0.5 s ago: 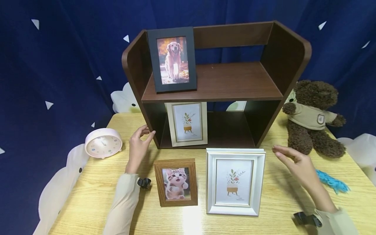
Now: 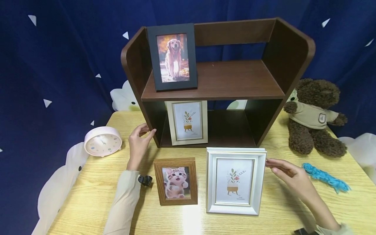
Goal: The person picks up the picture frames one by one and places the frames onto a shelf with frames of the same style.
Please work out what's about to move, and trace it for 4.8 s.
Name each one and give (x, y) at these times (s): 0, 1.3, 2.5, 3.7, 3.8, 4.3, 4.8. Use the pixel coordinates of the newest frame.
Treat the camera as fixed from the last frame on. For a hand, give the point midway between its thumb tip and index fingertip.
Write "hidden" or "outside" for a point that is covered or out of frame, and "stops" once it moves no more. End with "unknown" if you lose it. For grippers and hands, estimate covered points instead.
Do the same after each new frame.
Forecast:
white picture frame with plant print: (234, 181) (234, 181) (235, 181) (236, 178) (237, 177) (237, 170) (239, 159)
right hand: (271, 164) (260, 186) (259, 185) (261, 183) (262, 183) (263, 176) (265, 167)

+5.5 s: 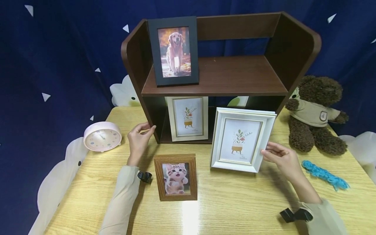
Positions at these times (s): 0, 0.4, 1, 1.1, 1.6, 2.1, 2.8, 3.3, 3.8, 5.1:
white picture frame with plant print: (240, 140) (240, 134) (238, 127) (238, 127) (238, 124) (236, 121) (234, 120) (234, 119) stops
right hand: (266, 148) (265, 142) (262, 134) (261, 132) (261, 131) (258, 127) (256, 126) (255, 124) (254, 123) (253, 119)

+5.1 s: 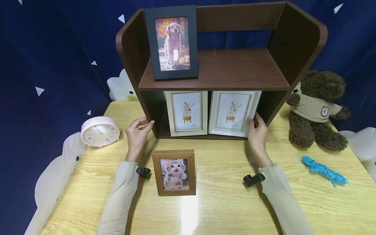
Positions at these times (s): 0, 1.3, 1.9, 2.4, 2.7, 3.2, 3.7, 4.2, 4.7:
right hand: (253, 115) (254, 117) (257, 119) (263, 117) (266, 117) (271, 118) (273, 120) (273, 120) (265, 123)

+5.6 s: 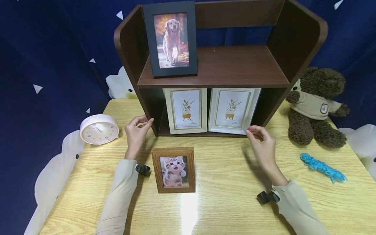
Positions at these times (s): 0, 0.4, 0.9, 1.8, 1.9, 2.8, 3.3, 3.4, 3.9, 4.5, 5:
right hand: (249, 130) (241, 134) (232, 140) (216, 153) (213, 155) (201, 170) (197, 174) (196, 174) stops

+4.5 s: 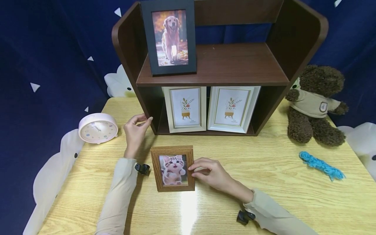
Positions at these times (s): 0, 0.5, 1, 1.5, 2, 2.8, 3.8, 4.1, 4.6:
wooden picture frame with kitten photo: (173, 170) (173, 169) (174, 170) (178, 168) (184, 160) (200, 140) (208, 130) (211, 124) (219, 114)
right hand: (193, 173) (193, 172) (194, 172) (197, 170) (206, 162) (220, 145) (230, 137) (234, 130) (244, 121)

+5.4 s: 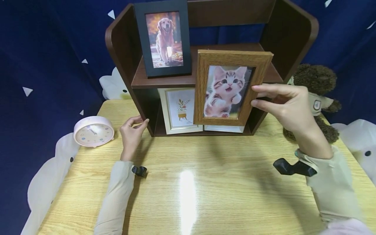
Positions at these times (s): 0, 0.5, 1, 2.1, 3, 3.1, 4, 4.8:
wooden picture frame with kitten photo: (229, 89) (235, 77) (241, 71) (244, 48) (240, 38) (239, 38) (237, 39) (236, 40)
right hand: (255, 96) (262, 85) (268, 79) (268, 55) (263, 43) (263, 42) (260, 42) (259, 42)

